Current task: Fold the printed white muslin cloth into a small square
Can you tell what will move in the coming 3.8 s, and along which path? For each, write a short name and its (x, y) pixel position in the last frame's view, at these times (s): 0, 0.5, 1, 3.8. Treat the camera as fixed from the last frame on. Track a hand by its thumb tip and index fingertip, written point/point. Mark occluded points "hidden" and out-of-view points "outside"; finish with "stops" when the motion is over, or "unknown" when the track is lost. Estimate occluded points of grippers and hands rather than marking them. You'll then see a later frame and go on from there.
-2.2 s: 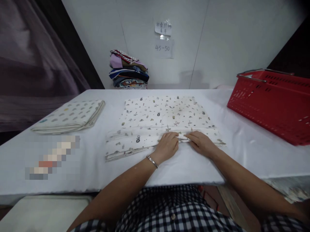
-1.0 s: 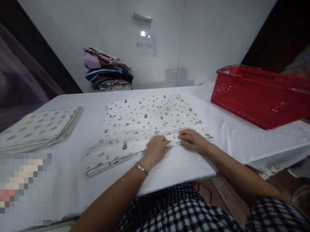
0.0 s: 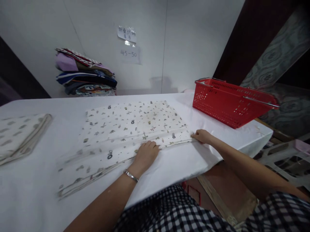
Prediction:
printed white muslin cloth: (131, 130) (131, 131) (138, 127) (126, 40)
left hand: (158, 150)/(157, 151) (151, 152)/(157, 150) (129, 156)/(135, 154) outside
right hand: (191, 136)/(196, 140) (193, 131)/(196, 133) (196, 126)/(194, 124) unknown

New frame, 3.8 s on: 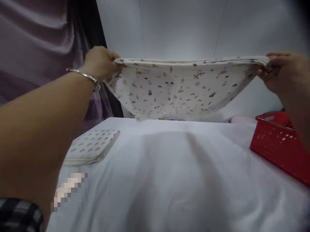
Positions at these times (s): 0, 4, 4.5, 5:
printed white muslin cloth: (179, 87) (178, 155) (174, 156) (175, 163)
left hand: (124, 66)/(115, 68) (141, 131)/(139, 130) (142, 145)/(142, 141) (140, 166)/(141, 159)

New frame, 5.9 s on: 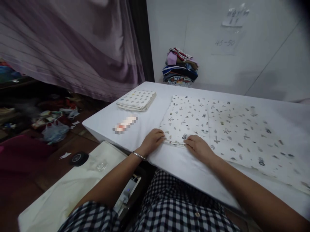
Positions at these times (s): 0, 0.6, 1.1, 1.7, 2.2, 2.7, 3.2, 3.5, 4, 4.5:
printed white muslin cloth: (213, 122) (210, 121) (210, 122) (211, 123) (212, 125) (211, 124) (209, 124) (207, 124) (206, 123) (209, 123)
left hand: (164, 138)/(166, 137) (164, 142)/(166, 139) (160, 140)/(165, 138) (163, 140)/(166, 138) (164, 142)/(166, 141) (162, 139)/(169, 137) (162, 136)/(172, 135) (161, 136)/(172, 136) (158, 136)/(168, 136) (157, 138)/(168, 137)
right hand: (186, 144)/(183, 144) (186, 147)/(184, 145) (186, 145)/(183, 145) (184, 146)/(181, 145) (185, 146)/(182, 146) (232, 163)/(225, 157) (302, 173)/(306, 185) (297, 174)/(306, 182) (303, 182)/(304, 180) (233, 146)/(233, 136)

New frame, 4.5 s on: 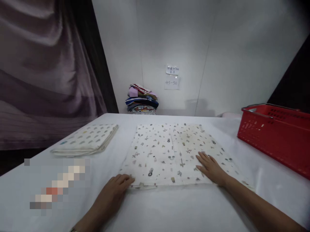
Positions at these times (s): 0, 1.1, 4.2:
printed white muslin cloth: (174, 150) (175, 148) (170, 144)
left hand: (120, 191)/(135, 181) (127, 170)/(123, 167) (140, 125)/(140, 121)
right hand: (198, 166)/(196, 155) (173, 162)/(173, 152) (141, 187)/(134, 173)

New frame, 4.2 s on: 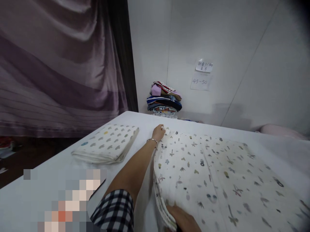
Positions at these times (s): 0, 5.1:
printed white muslin cloth: (208, 171) (183, 173)
left hand: (164, 131)/(164, 126) (159, 190)/(161, 188)

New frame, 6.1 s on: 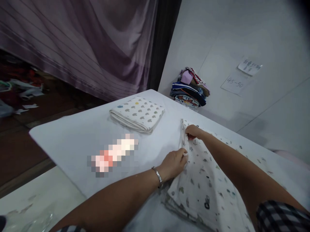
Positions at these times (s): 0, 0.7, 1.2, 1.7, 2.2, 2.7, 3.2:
printed white muslin cloth: (223, 175) (225, 177) (226, 177) (227, 177) (229, 178) stops
left hand: (185, 157)/(187, 154) (183, 155)/(180, 156) (180, 155)/(180, 156) (182, 154)/(182, 155) (180, 154)/(180, 155) stops
right hand: (182, 132)/(184, 135) (185, 135)/(184, 136) (183, 137)/(183, 137) (180, 137)/(183, 139) (181, 137)/(184, 138) (190, 149)/(189, 148) (191, 149)/(189, 148)

